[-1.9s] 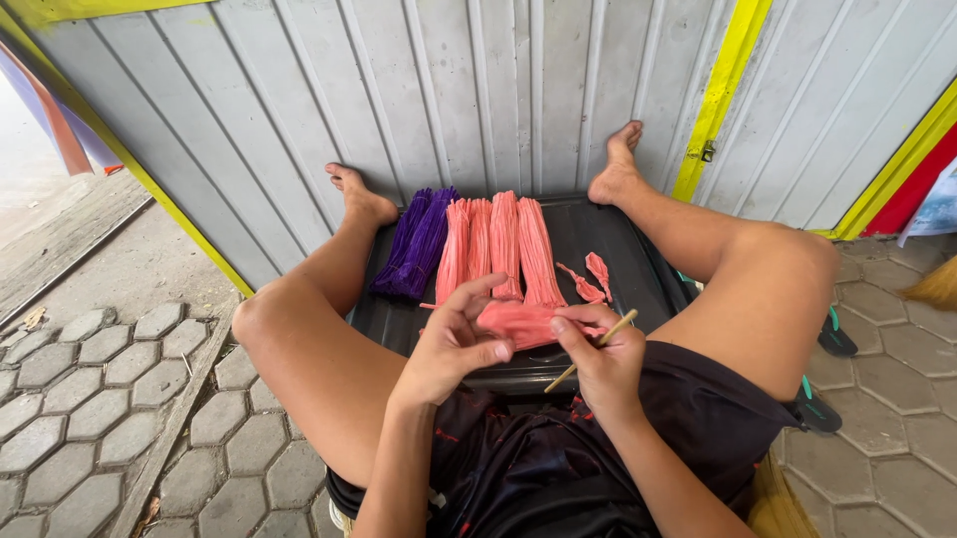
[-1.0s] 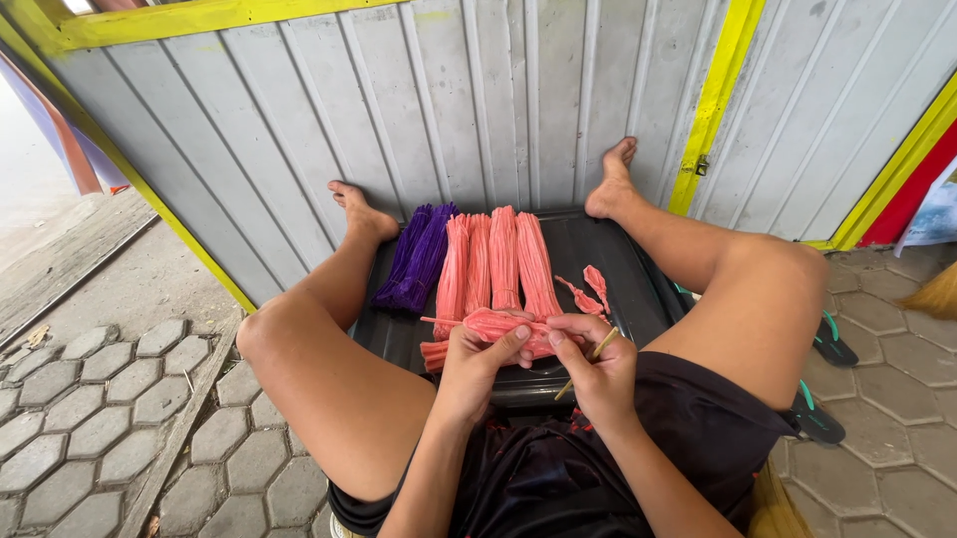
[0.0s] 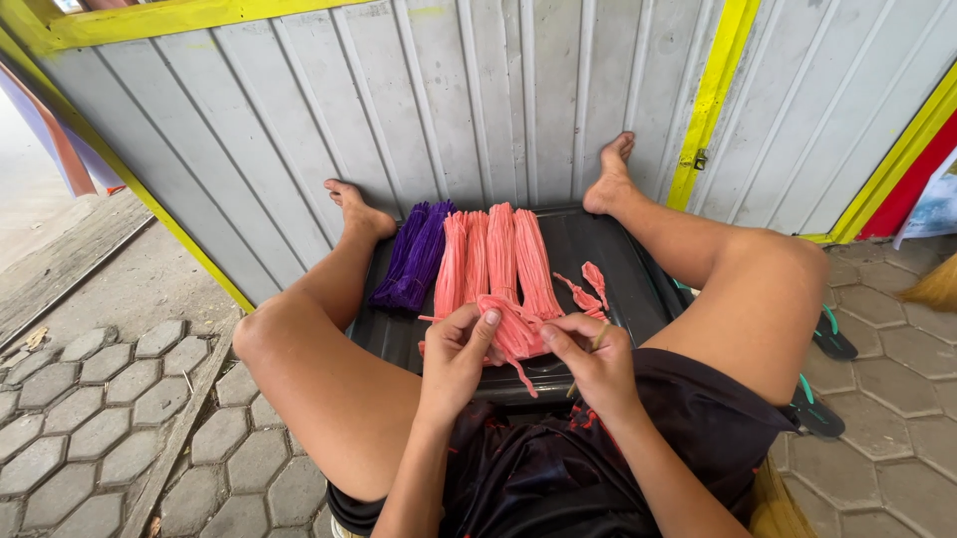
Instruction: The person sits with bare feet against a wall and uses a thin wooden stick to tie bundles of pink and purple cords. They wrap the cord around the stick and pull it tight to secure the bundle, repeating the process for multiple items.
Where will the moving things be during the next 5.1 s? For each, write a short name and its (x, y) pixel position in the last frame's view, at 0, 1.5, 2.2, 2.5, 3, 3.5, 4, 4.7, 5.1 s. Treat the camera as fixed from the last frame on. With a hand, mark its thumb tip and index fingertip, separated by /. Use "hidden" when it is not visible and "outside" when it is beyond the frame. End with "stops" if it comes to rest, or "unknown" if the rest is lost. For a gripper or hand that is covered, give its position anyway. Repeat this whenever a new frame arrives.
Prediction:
thin wooden stick: (589, 359) (568, 354) (557, 365) (538, 384) (523, 375) (604, 315) (571, 324) (609, 320) (620, 335)
small folded bunch of pink cords: (508, 327) (474, 338) (442, 335) (439, 334) (465, 323) (478, 289) (478, 287) (501, 292) (544, 313)
left hand: (497, 312)/(509, 320) (463, 305)/(471, 309) (429, 301)/(438, 305) (421, 299)/(431, 301) (452, 290)/(460, 286) (452, 296)/(453, 291) (451, 296)/(452, 292) (485, 311)/(487, 307) (533, 336)/(532, 338)
right hand: (544, 328)/(538, 331) (522, 352)/(534, 367) (526, 362)/(530, 373) (514, 372)/(518, 382) (497, 382)/(506, 377) (584, 303)/(578, 307) (548, 324)/(549, 348) (590, 300)/(578, 316) (609, 291)/(588, 301)

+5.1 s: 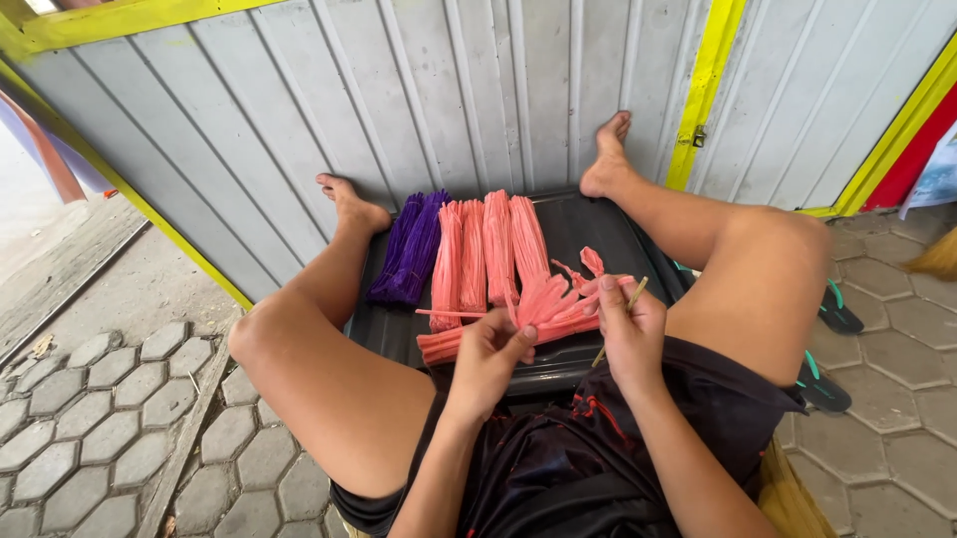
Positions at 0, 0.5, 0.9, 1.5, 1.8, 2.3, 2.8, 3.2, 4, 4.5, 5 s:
thin wooden stick: (619, 323) (640, 309) (652, 297) (584, 314) (586, 317) (573, 327) (562, 340) (596, 343) (571, 350) (610, 327) (604, 334)
small folded bunch of pink cords: (541, 303) (539, 308) (572, 331) (539, 295) (539, 297) (540, 306) (533, 331) (551, 300) (534, 344) (529, 338) (526, 317)
left hand: (531, 327)/(530, 329) (547, 333)/(549, 345) (575, 361)/(578, 375) (541, 335)/(546, 347) (528, 316)/(531, 310) (523, 319)/(522, 317) (516, 331)/(518, 329) (505, 306)/(533, 319) (507, 315)/(552, 304) (552, 343)/(558, 316) (535, 321)/(563, 309)
right hand: (607, 278)/(585, 289) (627, 263)/(601, 272) (625, 255)/(605, 266) (556, 304)/(571, 332) (557, 303)/(567, 332) (532, 328)/(544, 351) (536, 358)/(552, 372) (545, 312)/(554, 335) (528, 368)/(547, 382) (551, 311)/(551, 304) (577, 284)/(565, 289)

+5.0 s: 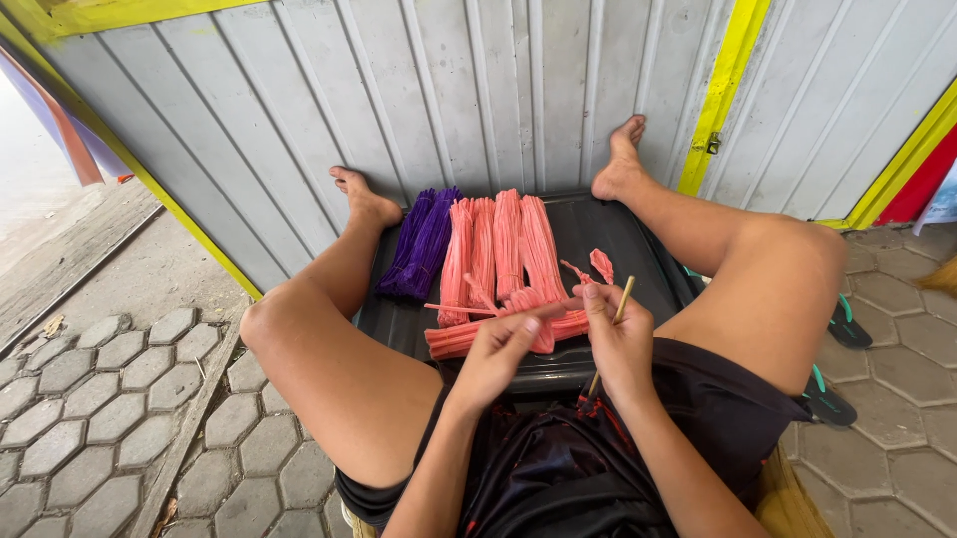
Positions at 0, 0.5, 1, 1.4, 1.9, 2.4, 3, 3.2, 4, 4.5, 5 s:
thin wooden stick: (612, 335) (584, 328) (589, 329) (581, 358) (591, 345) (544, 347) (557, 344) (588, 340) (597, 341) (576, 359) (609, 337)
small folded bunch of pink cords: (535, 315) (515, 308) (511, 310) (515, 313) (517, 315) (501, 330) (504, 315) (546, 281) (534, 333) (520, 394) (534, 315)
left hand: (545, 319)/(572, 309) (530, 314)/(528, 290) (530, 311)/(516, 281) (534, 312)/(520, 284) (534, 309)/(523, 287) (482, 298)/(507, 303) (443, 289)/(473, 277) (488, 302)/(505, 273) (553, 356)/(566, 351) (538, 421)/(558, 424) (449, 322)/(442, 336)
right hand: (587, 285)/(574, 289) (545, 321)/(537, 328) (545, 318)/(541, 305) (549, 316)/(541, 317) (561, 312)/(560, 314) (516, 341)/(522, 358) (523, 337)/(529, 356) (562, 307)/(555, 326) (552, 321)/(549, 325) (519, 369)/(526, 369) (564, 313)/(566, 300)

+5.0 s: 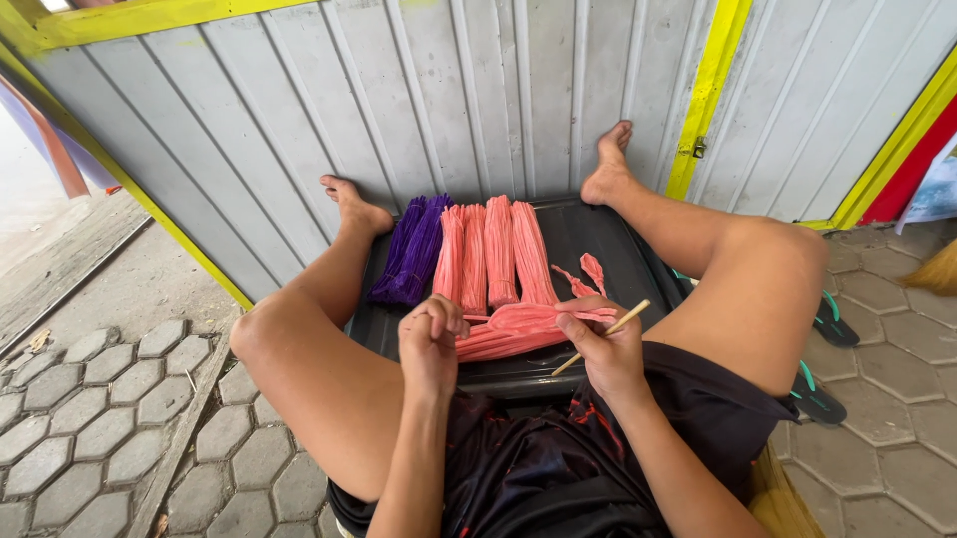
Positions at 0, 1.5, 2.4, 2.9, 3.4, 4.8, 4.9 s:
thin wooden stick: (601, 338) (598, 331) (600, 323) (592, 329) (572, 350) (567, 357) (563, 359)
small folded bunch of pink cords: (526, 318) (497, 322) (489, 321) (489, 316) (502, 322) (505, 336) (503, 332)
left hand: (443, 327)/(436, 340) (504, 308)/(504, 305) (504, 309)/(499, 303) (500, 303)/(496, 297) (525, 318)/(525, 312) (529, 352)/(518, 329) (528, 347)/(517, 317)
right hand: (557, 315)/(558, 302) (548, 321)/(546, 319) (553, 316)/(554, 305) (554, 321)/(550, 324) (541, 339)/(532, 330) (527, 349)/(526, 352) (533, 344)/(524, 346)

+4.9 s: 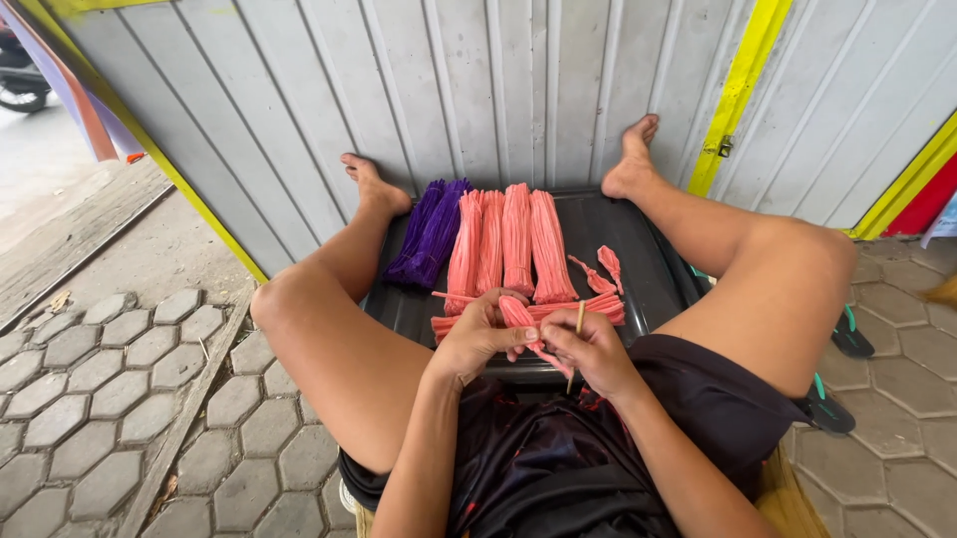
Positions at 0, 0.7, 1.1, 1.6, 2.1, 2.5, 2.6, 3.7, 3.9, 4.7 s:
thin wooden stick: (576, 347) (567, 352) (562, 353) (566, 346) (569, 343) (576, 347) (574, 349) (601, 332) (600, 333) (571, 340)
small folded bunch of pink cords: (517, 317) (521, 310) (517, 306) (517, 314) (517, 317) (520, 303) (511, 310) (600, 274) (600, 273) (521, 312)
left hand: (542, 333)/(531, 303) (538, 321)/(526, 316) (533, 306)/(521, 312) (528, 295)/(522, 305) (505, 287)/(517, 311) (489, 277)/(523, 297) (496, 278)/(528, 305) (528, 300)/(547, 322) (530, 300)/(547, 326) (506, 284)/(524, 294)
right hand: (546, 330)/(537, 332) (528, 338)/(524, 345) (524, 329)/(530, 351) (530, 333)/(534, 352) (527, 333)/(533, 356) (542, 318)/(542, 341) (536, 323)/(528, 329) (570, 300)/(564, 297) (571, 298)/(563, 297) (533, 341)/(532, 346)

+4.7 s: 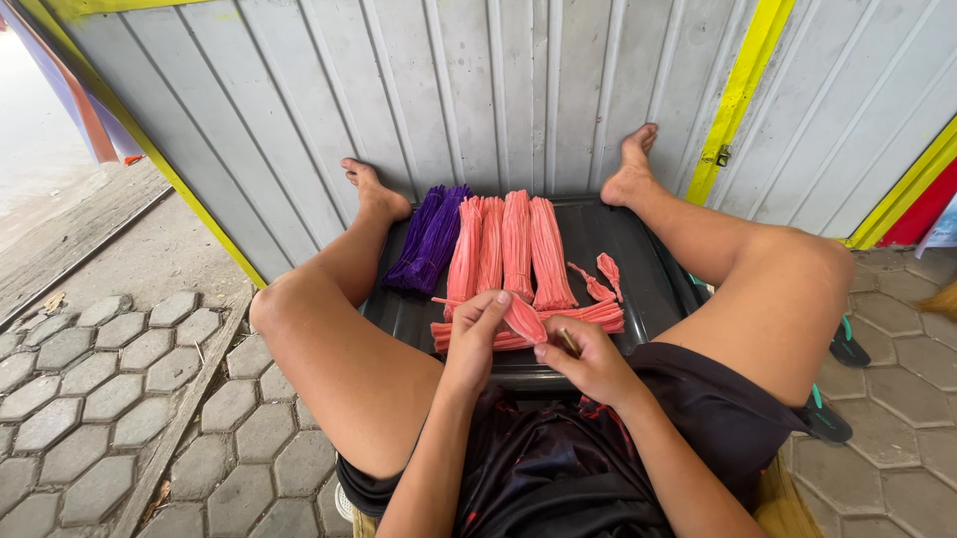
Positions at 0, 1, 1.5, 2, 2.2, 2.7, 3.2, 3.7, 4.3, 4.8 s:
thin wooden stick: (573, 347) (602, 336) (588, 344) (607, 316) (585, 264) (525, 305) (530, 297) (576, 268) (554, 274) (533, 280)
small folded bunch of pink cords: (523, 318) (534, 306) (523, 318) (556, 272) (541, 237) (576, 237) stops
single pink cord: (446, 300) (446, 300) (446, 300) (446, 300) (446, 300) (446, 300) (481, 285) (556, 209) (669, 240) (485, 254)
left hand: (508, 290)/(526, 301) (504, 295)/(513, 297) (503, 293)/(506, 316) (482, 274)/(496, 283) (518, 277)/(516, 288) (510, 324)/(506, 327) (520, 332)/(512, 333) (521, 330)/(511, 331) (530, 305)/(522, 312) (430, 261)/(431, 253)
right hand: (535, 348)/(534, 353) (557, 315)/(553, 308) (539, 334)/(535, 337) (570, 276)/(569, 283) (554, 236)/(562, 234) (522, 320)/(523, 314) (522, 315)/(524, 311) (584, 244)/(585, 244) (709, 214)/(721, 213) (530, 277)/(533, 277)

